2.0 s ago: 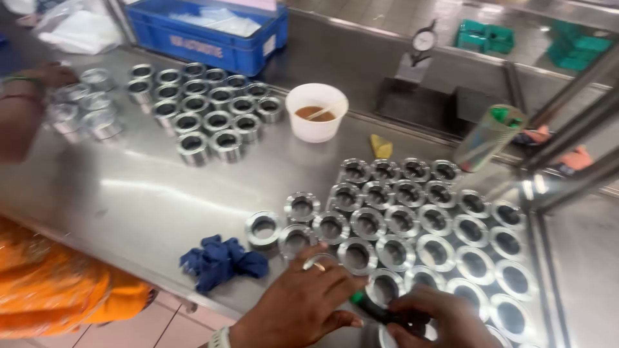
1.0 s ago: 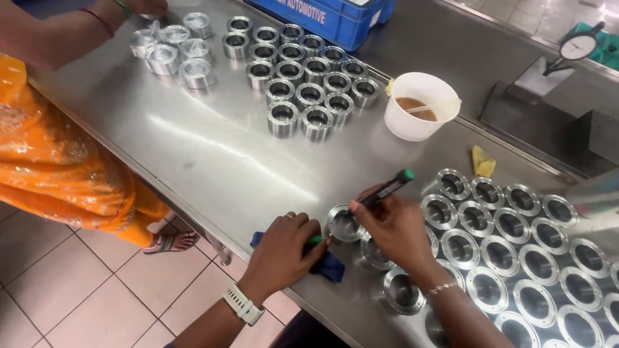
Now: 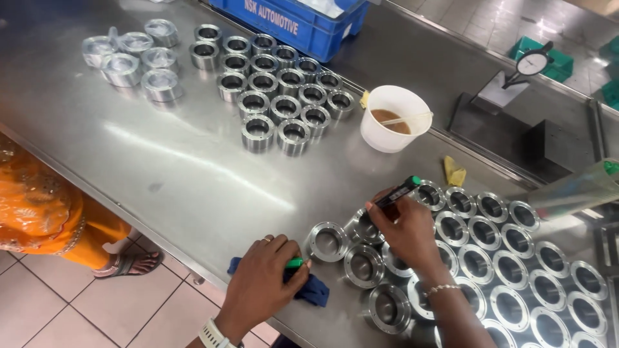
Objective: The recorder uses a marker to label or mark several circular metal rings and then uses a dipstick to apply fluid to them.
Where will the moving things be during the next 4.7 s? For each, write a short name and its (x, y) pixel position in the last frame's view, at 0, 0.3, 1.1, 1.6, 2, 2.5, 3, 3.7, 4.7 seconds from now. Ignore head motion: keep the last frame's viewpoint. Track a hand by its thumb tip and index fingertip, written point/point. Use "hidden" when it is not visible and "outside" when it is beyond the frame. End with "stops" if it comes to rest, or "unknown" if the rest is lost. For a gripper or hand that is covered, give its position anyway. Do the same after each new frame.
black marker with green end: (391, 197) (385, 197) (432, 201) (460, 169) (452, 167) (485, 178) (505, 178) (509, 185) (580, 203)
green marker cap: (294, 263) (293, 264) (291, 267) (281, 260) (265, 256) (252, 246) (246, 246) (240, 247) (220, 242)
left hand: (310, 265)/(292, 262) (310, 265)/(292, 264) (308, 265)/(292, 262) (299, 259)/(285, 254) (281, 254)/(273, 252) (265, 242)/(263, 240) (261, 242)/(260, 242) (256, 240)/(252, 242) (233, 236)/(228, 233)
right hand: (369, 205)/(378, 203) (368, 204)/(378, 201) (412, 209)/(421, 207) (440, 176)/(448, 179) (433, 173)/(443, 174) (464, 183)/(475, 184) (479, 182)/(485, 185) (490, 190)/(500, 196) (543, 205)/(550, 211)

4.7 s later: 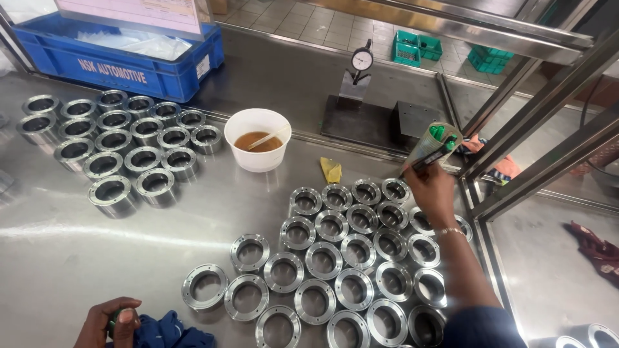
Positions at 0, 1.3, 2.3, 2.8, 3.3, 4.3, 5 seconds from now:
black marker with green end: (430, 159) (368, 193) (349, 188) (318, 192) (339, 222) (303, 234) (254, 259)
left hand: (127, 307)/(126, 305) (131, 306)/(136, 307) (133, 310)/(137, 306) (132, 312)/(138, 305) (137, 311)/(143, 305) (135, 314)/(140, 308) (137, 314)/(142, 310)
right hand: (406, 170)/(415, 172) (352, 205)/(362, 201) (329, 202)/(338, 199) (299, 208)/(308, 204) (318, 239)/(326, 233) (289, 248)/(296, 240) (236, 280)/(244, 266)

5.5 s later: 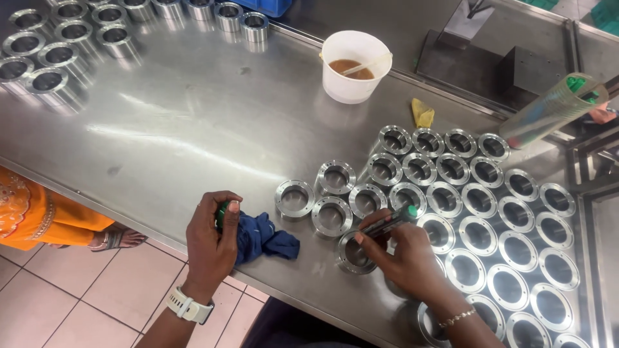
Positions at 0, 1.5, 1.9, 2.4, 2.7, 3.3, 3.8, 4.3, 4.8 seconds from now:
black marker with green end: (386, 224) (446, 204) (470, 211) (474, 201) (481, 174) (523, 161) (510, 173) (576, 161) (550, 160)
green marker cap: (222, 212) (218, 213) (217, 214) (215, 213) (214, 213) (212, 212) (212, 214) (208, 215) (205, 216)
left hand: (236, 201)/(236, 201) (233, 204)/(234, 203) (233, 203)/(233, 203) (230, 203)/(229, 202) (229, 201)/(228, 200) (228, 201)/(228, 201) (228, 201)/(227, 202) (226, 205)/(224, 208) (223, 202)/(219, 210)
right hand: (361, 241)/(364, 234) (413, 213)/(419, 205) (440, 217)/(445, 214) (443, 208)/(449, 203) (450, 182)/(458, 183) (488, 164)/(493, 169) (479, 179)/(492, 184) (535, 162)/(540, 168) (516, 166)/(530, 171)

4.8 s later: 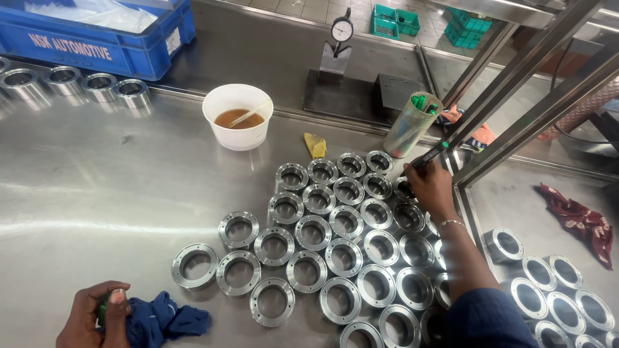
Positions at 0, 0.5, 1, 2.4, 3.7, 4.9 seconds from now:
black marker with green end: (426, 159) (459, 161) (462, 166) (454, 191) (395, 220) (459, 226)
green marker cap: (103, 308) (89, 309) (84, 308) (90, 303) (89, 307) hidden
left hand: (123, 286)/(122, 294) (114, 288)/(115, 291) (106, 285)/(106, 290) (113, 285)/(111, 291) (105, 288)/(108, 292) (91, 273)/(93, 272)
right hand: (403, 169)/(415, 170) (437, 168)/(446, 171) (435, 173)/(441, 175) (436, 198)/(445, 200) (373, 231)/(380, 225) (440, 232)/(449, 231)

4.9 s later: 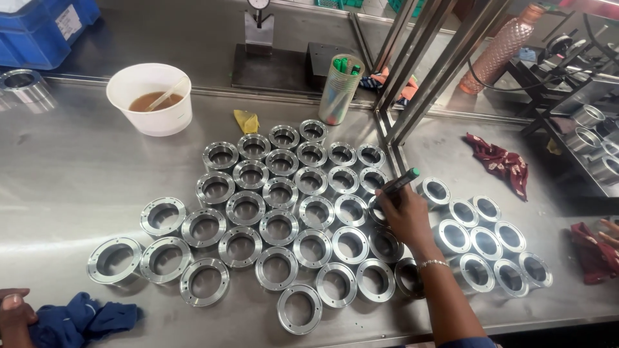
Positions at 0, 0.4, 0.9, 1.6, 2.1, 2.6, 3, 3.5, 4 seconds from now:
black marker with green end: (396, 186) (417, 209) (420, 223) (380, 224) (378, 221) (364, 241) (328, 224) (356, 227) (291, 250)
right hand: (378, 193)/(388, 192) (392, 217)/(397, 215) (398, 226)/(406, 228) (357, 232)/(365, 228) (357, 229)/(364, 225) (336, 252)/(342, 243) (307, 234)/(313, 224) (328, 240)/(333, 234) (268, 264)/(275, 253)

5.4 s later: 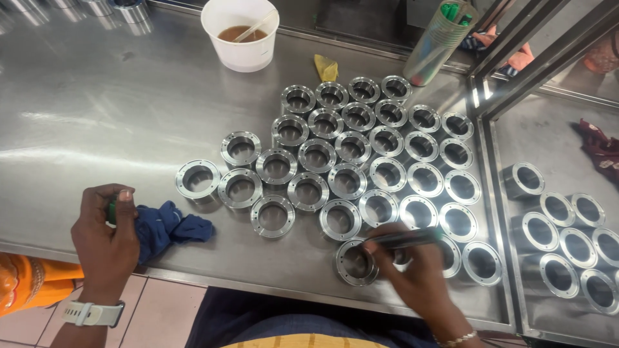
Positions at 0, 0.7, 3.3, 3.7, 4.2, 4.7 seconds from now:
black marker with green end: (401, 240) (419, 242) (599, 289) (452, 283) (430, 286) (405, 289)
green marker cap: (112, 209) (113, 209) hidden (335, 284) (260, 222) (330, 277)
right hand: (369, 246)/(373, 238) (388, 248)/(395, 243) (553, 270)/(547, 264) (419, 278)/(419, 270) (540, 269)/(528, 257) (376, 284)/(373, 276)

